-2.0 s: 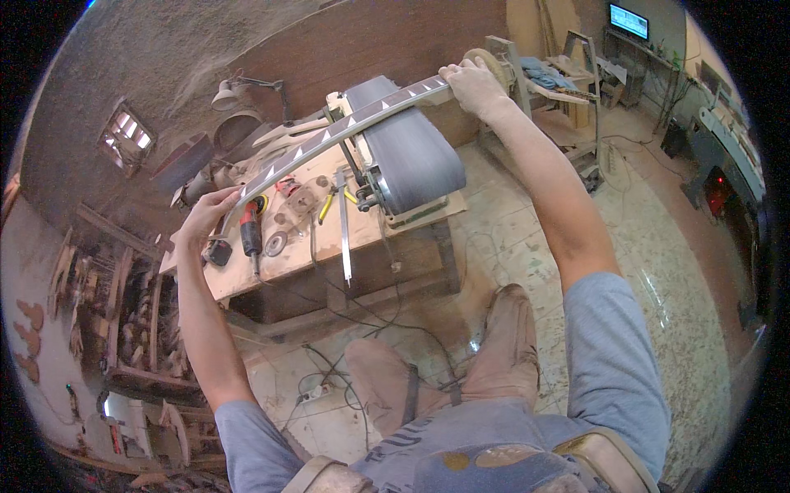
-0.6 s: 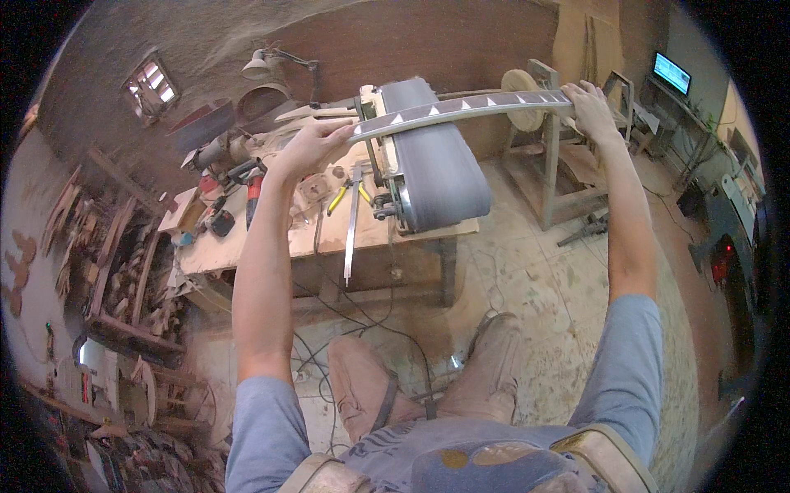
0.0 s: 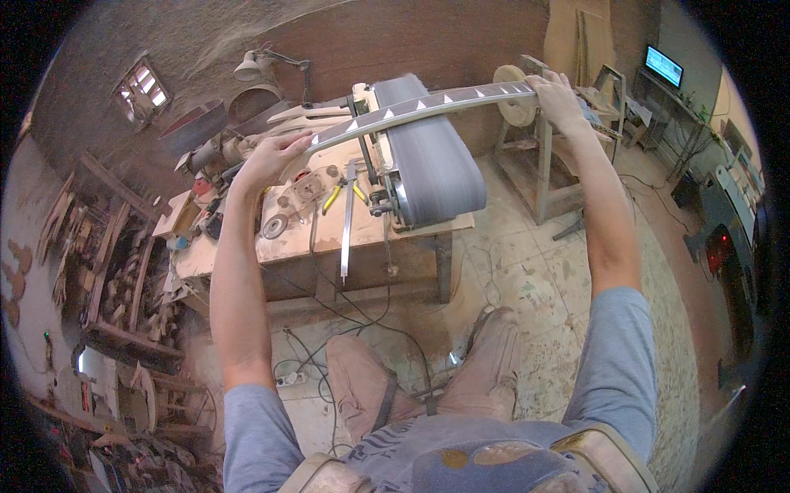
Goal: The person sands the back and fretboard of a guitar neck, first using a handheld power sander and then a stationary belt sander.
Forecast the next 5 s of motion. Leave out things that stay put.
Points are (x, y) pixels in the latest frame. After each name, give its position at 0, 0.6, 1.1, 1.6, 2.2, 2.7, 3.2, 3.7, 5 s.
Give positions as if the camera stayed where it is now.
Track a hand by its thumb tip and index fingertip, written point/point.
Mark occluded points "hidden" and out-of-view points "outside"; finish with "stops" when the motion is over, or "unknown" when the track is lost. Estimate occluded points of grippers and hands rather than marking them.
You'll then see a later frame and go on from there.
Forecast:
wooden guitar neck with triangular inlays: (420, 106) (388, 115) (370, 115) (370, 113) (390, 111) (468, 102) (475, 100) (464, 100) (410, 107)
left hand: (309, 138)/(312, 133) (277, 153)/(282, 150) (250, 157)/(261, 157) (243, 160)/(250, 157) (263, 148)/(271, 148) (356, 115)/(358, 114) (370, 115)/(366, 119) (362, 120)/(361, 127) (296, 141)/(298, 138)
right hand: (545, 96)/(531, 77) (516, 94)/(507, 81) (504, 104)/(486, 80) (491, 106)/(487, 92) (517, 108)/(509, 92) (582, 115)/(576, 89) (595, 104)/(579, 84) (581, 98)/(566, 79) (533, 102)/(518, 76)

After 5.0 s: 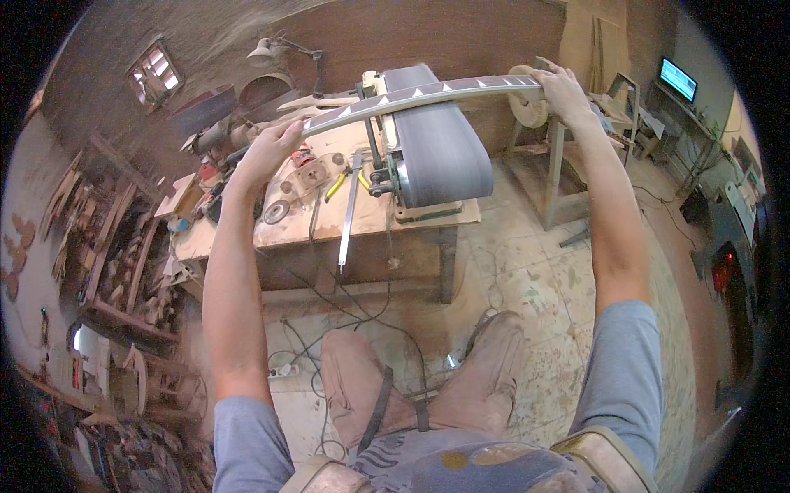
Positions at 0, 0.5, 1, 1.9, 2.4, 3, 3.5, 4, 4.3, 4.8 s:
wooden guitar neck with triangular inlays: (417, 95) (402, 98) (385, 103) (367, 108) (362, 110) (422, 100) (487, 94) (474, 92) (463, 93) (441, 93)
left hand: (299, 124)/(301, 122) (286, 131)/(288, 133) (270, 138)/(277, 141) (250, 149)/(258, 144) (245, 151)/(253, 146) (300, 124)/(307, 127) (374, 100)/(370, 110) (368, 104)/(361, 111) (355, 106)/(356, 110) (330, 113)/(330, 113)
right hand: (544, 98)/(529, 71) (534, 95)/(522, 72) (526, 91)/(511, 72) (509, 91)/(493, 74) (508, 99)/(491, 75) (558, 104)/(545, 80) (610, 112)/(592, 86) (587, 95)/(578, 79) (582, 94)/(570, 77) (570, 92)/(552, 72)

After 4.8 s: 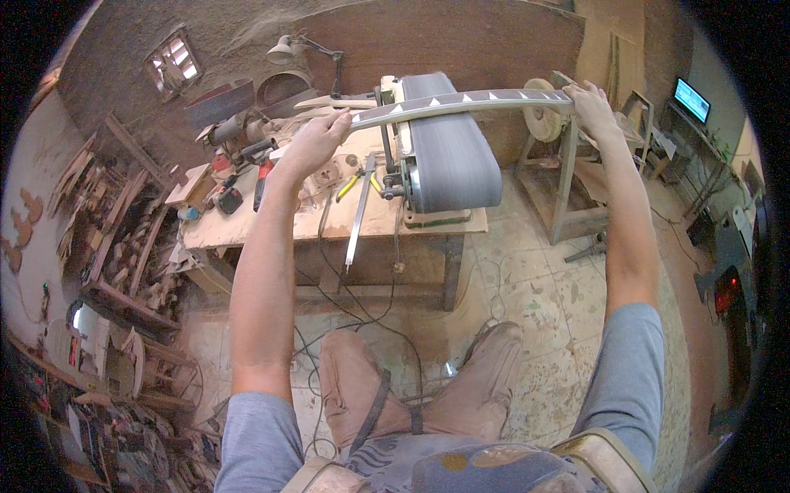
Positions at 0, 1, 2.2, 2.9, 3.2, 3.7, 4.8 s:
wooden guitar neck with triangular inlays: (457, 102) (412, 107) (374, 115) (500, 102) (494, 103) (464, 101) (429, 103)
left hand: (348, 115)/(348, 115) (302, 132)/(303, 141) (263, 144)/(271, 140) (399, 100)/(397, 102) (389, 102)/(388, 103) (358, 107)/(362, 109) (317, 122)/(322, 120)
right hand: (583, 109)/(567, 88) (544, 105)/(532, 85) (515, 103)/(510, 94) (620, 134)/(609, 108) (609, 130)/(601, 102) (588, 121)/(580, 95) (557, 108)/(549, 93)

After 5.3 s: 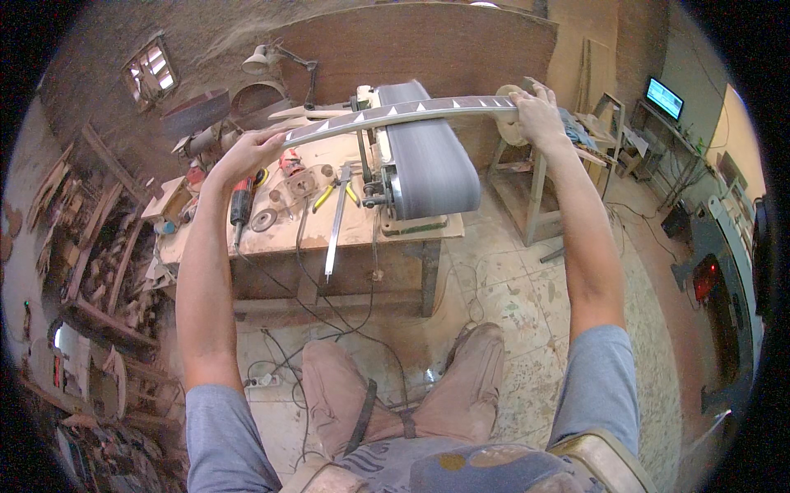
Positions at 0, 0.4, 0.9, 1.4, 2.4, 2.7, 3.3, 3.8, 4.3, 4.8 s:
wooden guitar neck with triangular inlays: (394, 115) (383, 114) (375, 117) (366, 119) (359, 121) (355, 121) (349, 123) (387, 117) (464, 110) (445, 112)
left hand: (283, 136)/(287, 133) (275, 139)/(282, 136) (267, 144)/(273, 142) (258, 149)/(263, 147) (247, 152)/(255, 148) (245, 153)/(252, 148) (240, 156)/(248, 149) (275, 141)/(282, 139) (363, 116)/(360, 125) (338, 123)/(335, 130)
right hand: (520, 111)/(513, 95) (517, 110)/(507, 95) (510, 116)/(499, 94) (504, 113)/(493, 93) (503, 119)/(487, 92) (500, 119)/(484, 93) (495, 119)/(481, 93) (519, 116)/(510, 95) (583, 135)/(573, 105) (559, 123)/(552, 99)

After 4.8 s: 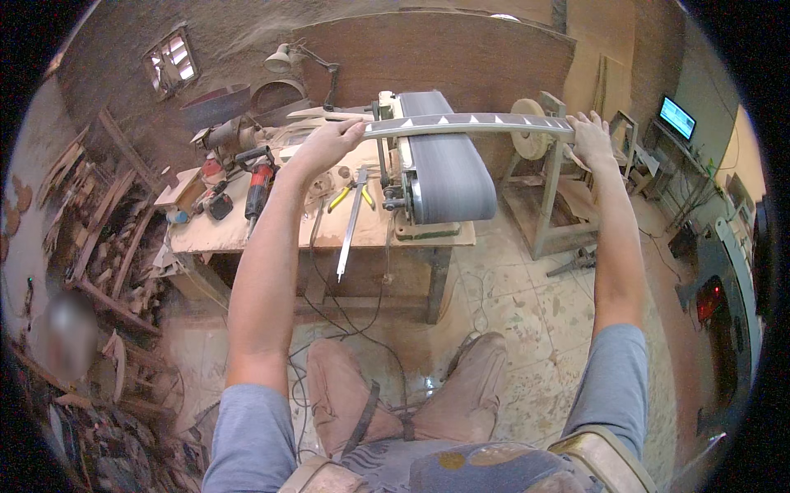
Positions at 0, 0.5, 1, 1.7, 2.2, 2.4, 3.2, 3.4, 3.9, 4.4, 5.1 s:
wooden guitar neck with triangular inlays: (464, 123) (426, 123) (399, 124) (372, 128) (349, 105) (316, 210) (301, 247) (309, 224) (456, 101) (458, 122) (481, 130)
left hand: (361, 127)/(357, 133) (319, 135)/(321, 135) (292, 144)/(293, 141) (265, 169)/(266, 148) (178, 98)/(176, 85) (246, 158)/(270, 144) (282, 196)/(287, 180) (301, 192)/(301, 169) (416, 142)/(438, 82) (331, 154)/(330, 130) (365, 127)/(373, 125)
right hand: (573, 140)/(567, 116) (544, 131)/(538, 114) (527, 123)/(517, 108) (509, 124)/(500, 110) (547, 272)/(527, 248) (465, 346)/(449, 328) (373, 401)/(370, 384) (392, 391)/(394, 367) (541, 102)/(528, 61) (557, 139)/(565, 123) (575, 149)/(577, 129)

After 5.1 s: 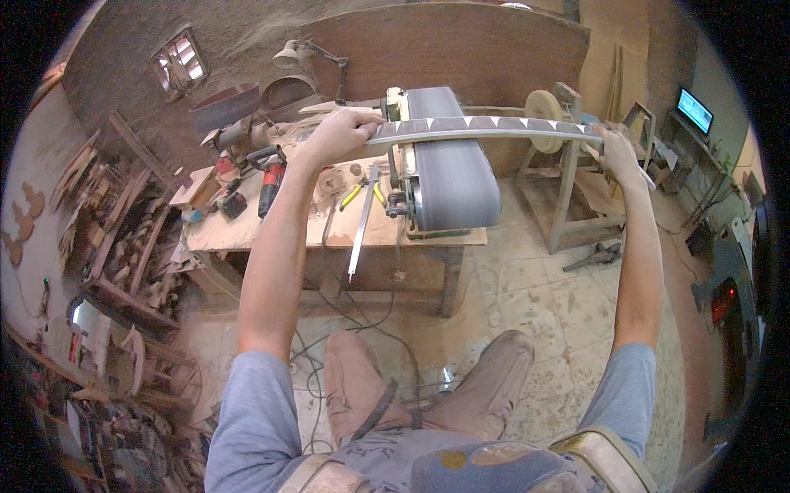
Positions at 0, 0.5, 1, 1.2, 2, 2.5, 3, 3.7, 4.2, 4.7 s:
wooden guitar neck with triangular inlays: (494, 127) (455, 121) (427, 123) (413, 123) (385, 126) (454, 117) (484, 116) (437, 121) (404, 126) (387, 126)
left hand: (373, 127)/(382, 124) (326, 135)/(335, 131) (293, 142)/(302, 138) (282, 146)/(291, 142) (256, 153)/(259, 152) (329, 128)/(327, 127) (369, 121)/(366, 120) (305, 142)/(307, 138) (271, 156)/(275, 152) (252, 160)/(258, 159)
right hand: (592, 145)/(594, 125) (567, 129)/(555, 114) (541, 128)/(529, 110) (532, 129)/(517, 111) (508, 133)/(493, 109) (565, 137)/(556, 115) (584, 134)/(578, 113) (550, 123)/(538, 105) (520, 119)/(507, 105) (504, 121)/(493, 107)

